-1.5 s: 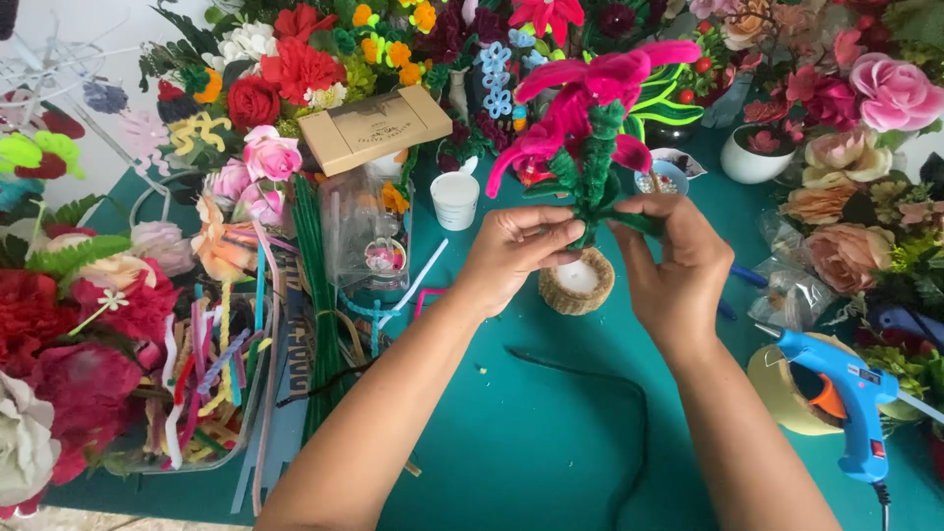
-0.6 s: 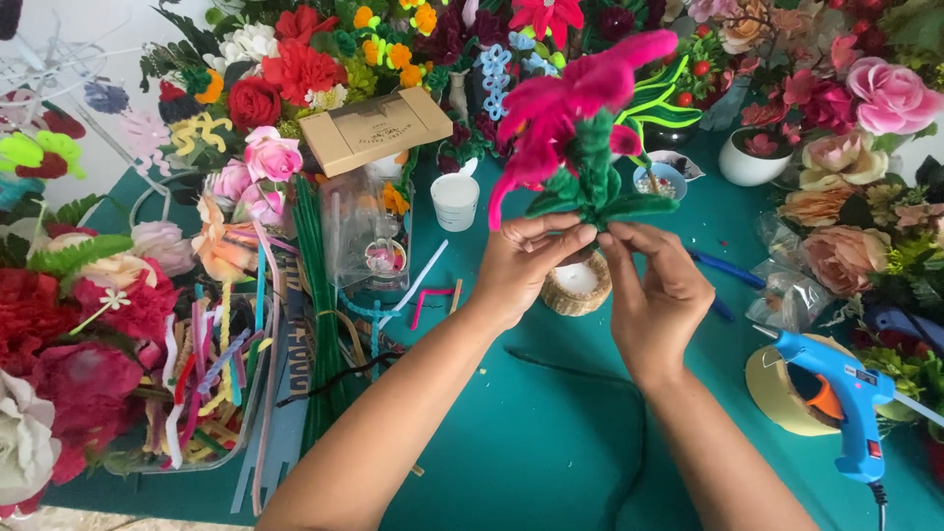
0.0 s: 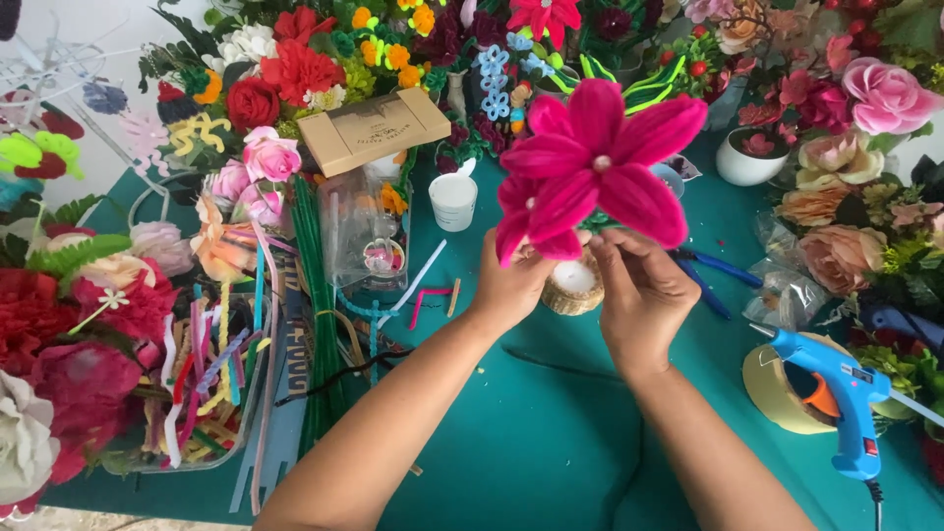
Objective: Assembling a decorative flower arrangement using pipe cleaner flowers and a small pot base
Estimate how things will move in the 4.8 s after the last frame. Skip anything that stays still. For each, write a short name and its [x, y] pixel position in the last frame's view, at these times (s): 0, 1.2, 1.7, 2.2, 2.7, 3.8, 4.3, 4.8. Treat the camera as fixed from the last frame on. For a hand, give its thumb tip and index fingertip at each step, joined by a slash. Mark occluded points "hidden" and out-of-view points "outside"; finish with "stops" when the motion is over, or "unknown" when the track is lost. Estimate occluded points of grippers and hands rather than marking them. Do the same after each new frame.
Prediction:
magenta pipe cleaner flower with green stem: [593, 170] [546, 153] [556, 135] [568, 141] [573, 130] [566, 143] [604, 144] [609, 139]
left hand: [590, 244]/[587, 232] [566, 228]/[558, 216] [561, 227]/[559, 209] [569, 234]/[562, 218] [567, 230]/[557, 212] [536, 238]/[534, 238] [581, 232]/[586, 211] [578, 232]/[596, 214]
right hand: [590, 241]/[601, 239] [593, 259]/[608, 245] [587, 223]/[594, 203] [595, 222]/[589, 238] [605, 205]/[600, 203] [530, 233]/[528, 228] [639, 202]/[615, 228] [619, 239]/[599, 246]

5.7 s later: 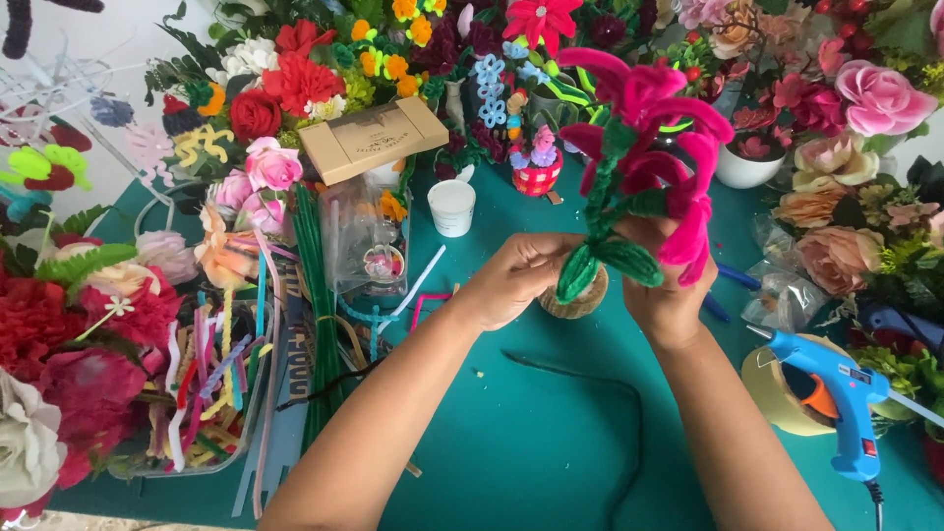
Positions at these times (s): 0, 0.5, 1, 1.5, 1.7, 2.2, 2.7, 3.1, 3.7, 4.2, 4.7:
magenta pipe cleaner flower with green stem: [640, 159] [610, 142] [594, 145] [597, 163] [594, 169] [604, 177] [605, 182] [598, 182] [602, 184] [608, 190] [619, 180]
left hand: [581, 260]/[605, 245] [574, 234]/[593, 215] [573, 237]/[588, 222] [576, 254]/[580, 231] [575, 258]/[572, 236] [586, 258]/[578, 246] [584, 259]/[578, 246] [584, 256]/[580, 245] [584, 256]/[583, 258] [587, 270]/[577, 269] [592, 270]/[591, 255]
right hand: [615, 225]/[618, 214] [617, 235]/[606, 224] [577, 241]/[562, 248] [581, 256]/[569, 252] [581, 269]/[568, 263] [581, 275]/[572, 261] [580, 270]/[576, 252] [572, 267]/[584, 232] [575, 267]/[575, 251] [577, 273]/[578, 268] [580, 267]/[579, 274]

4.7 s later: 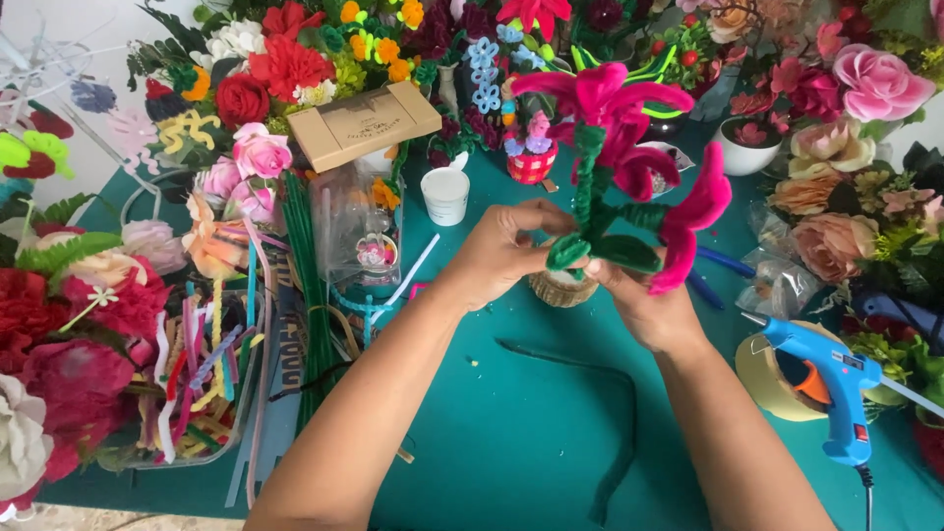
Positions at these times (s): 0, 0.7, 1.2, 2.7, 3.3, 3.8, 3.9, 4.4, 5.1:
magenta pipe cleaner flower with green stem: [615, 165] [565, 161] [581, 155] [561, 150] [575, 170] [581, 178] [575, 181] [573, 182] [523, 140]
left hand: [587, 257]/[587, 242] [570, 242]/[569, 236] [582, 228]/[586, 224] [580, 225]/[578, 219] [577, 233]/[576, 228] [573, 239]/[580, 235] [572, 240]/[578, 234] [570, 240]/[574, 227] [527, 215]/[529, 212]
right hand: [575, 254]/[574, 261] [570, 268]/[569, 264] [569, 260]/[562, 255] [564, 251]/[568, 245] [572, 254]/[572, 237] [573, 262]/[580, 246] [574, 265]/[578, 253] [573, 266]/[578, 251] [689, 286]/[707, 267]

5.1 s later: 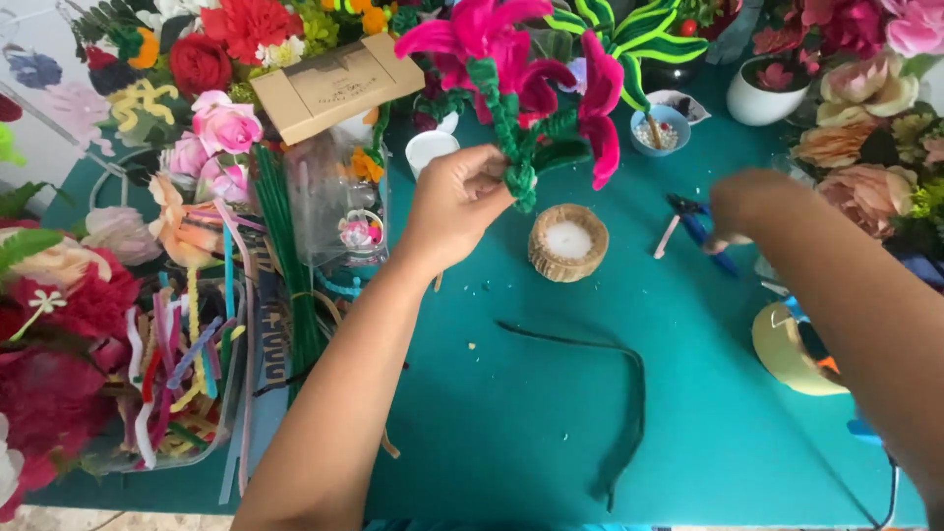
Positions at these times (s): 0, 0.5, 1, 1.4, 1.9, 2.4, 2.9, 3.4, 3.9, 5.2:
magenta pipe cleaner flower with green stem: [519, 96] [527, 98] [544, 99] [549, 128] [563, 169] [535, 201] [567, 182] stops
small tan pot with white foam: [568, 243] [568, 243] [568, 243] [563, 247] [593, 294] [613, 328] [551, 328] [477, 292] [468, 299] [453, 278]
blue-handled wire cutters: [701, 229] [700, 210] [673, 194] [570, 257] [594, 330] [622, 393] [540, 411] [519, 288] [484, 272] [476, 248]
left hand: [526, 183]/[528, 179] [540, 184]/[546, 177] [549, 177]/[548, 168] [535, 200]/[534, 191] [529, 236]/[531, 227] [515, 255]/[522, 252] [506, 415]/[525, 257] [484, 332]/[475, 245] [478, 329]/[469, 245] [467, 318]/[438, 224]
right hand: [706, 252]/[726, 230] [713, 260]/[722, 215] [710, 253]/[676, 226] [592, 275]/[571, 258] [627, 321]/[609, 310] [662, 359]/[636, 339] [623, 372]/[575, 345] [562, 341]/[574, 286] [524, 355]/[528, 293] [529, 333]/[521, 338]

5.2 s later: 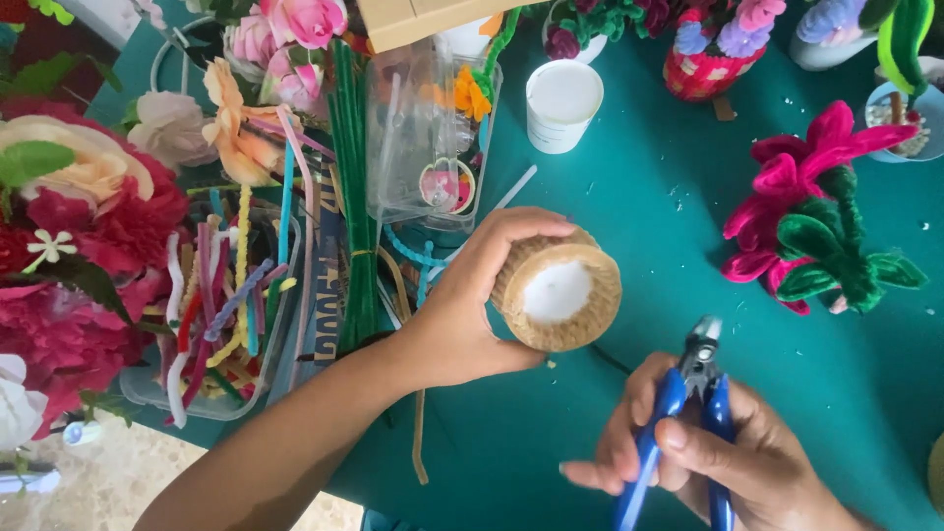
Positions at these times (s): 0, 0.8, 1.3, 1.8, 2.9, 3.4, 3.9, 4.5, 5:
small tan pot with white foam: [558, 291] [559, 307] [562, 307] [565, 312] stops
blue-handled wire cutters: [690, 406] [627, 339] [597, 337] [595, 336] [600, 322] [579, 312] [592, 318] [602, 321] [589, 322]
left hand: [564, 349]/[563, 228] [561, 359]/[585, 261] [566, 362]/[592, 249] [571, 361]/[584, 266] [579, 364]/[585, 268] [588, 361]/[584, 273] [581, 360]/[590, 281] [587, 358]/[584, 273] [582, 356]/[579, 269]
right hand: [660, 426]/[639, 416] [623, 362]/[636, 316] [596, 381]/[612, 335] [588, 370]/[609, 352] [611, 375]/[610, 358] [607, 355]/[612, 352] [603, 361]/[597, 343] [626, 375]/[632, 344] [633, 353]/[607, 316]

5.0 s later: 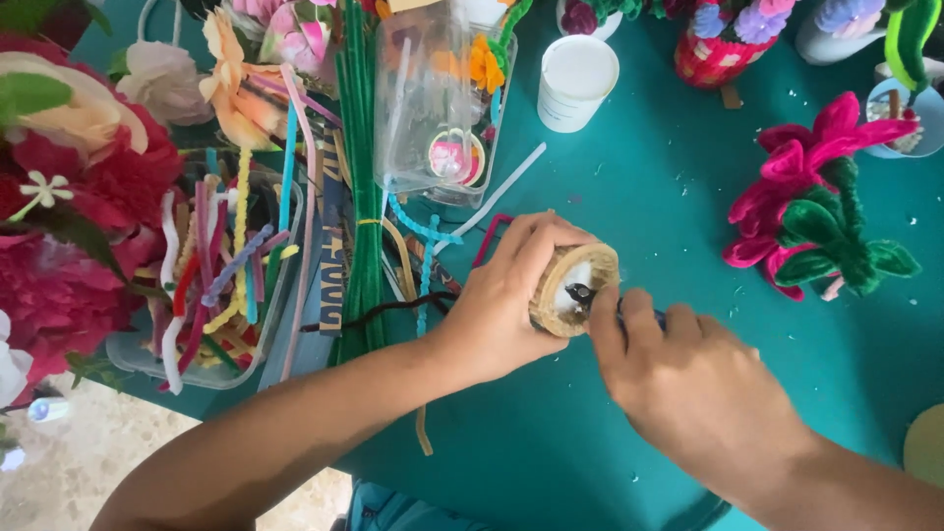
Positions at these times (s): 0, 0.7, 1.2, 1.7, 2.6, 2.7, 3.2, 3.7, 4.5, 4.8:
small tan pot with white foam: [574, 289] [575, 288] [576, 289] [575, 296] [577, 298] [577, 298] [576, 293] [578, 299] [579, 306] [581, 309]
left hand: [585, 333]/[588, 245] [575, 336]/[584, 240] [579, 335]/[584, 243] [602, 340]/[595, 256] [591, 340]/[601, 260] [590, 338]/[601, 260] [593, 335]/[596, 250] [592, 338]/[598, 267] stops
right hand: [635, 331]/[611, 294] [622, 315]/[650, 353] [621, 350]/[599, 300] [615, 346]/[612, 333] [644, 344]/[620, 314] [652, 348]/[614, 307] [643, 334]/[608, 291] [671, 347]/[621, 311] [630, 345]/[613, 333] [658, 352]/[617, 317]

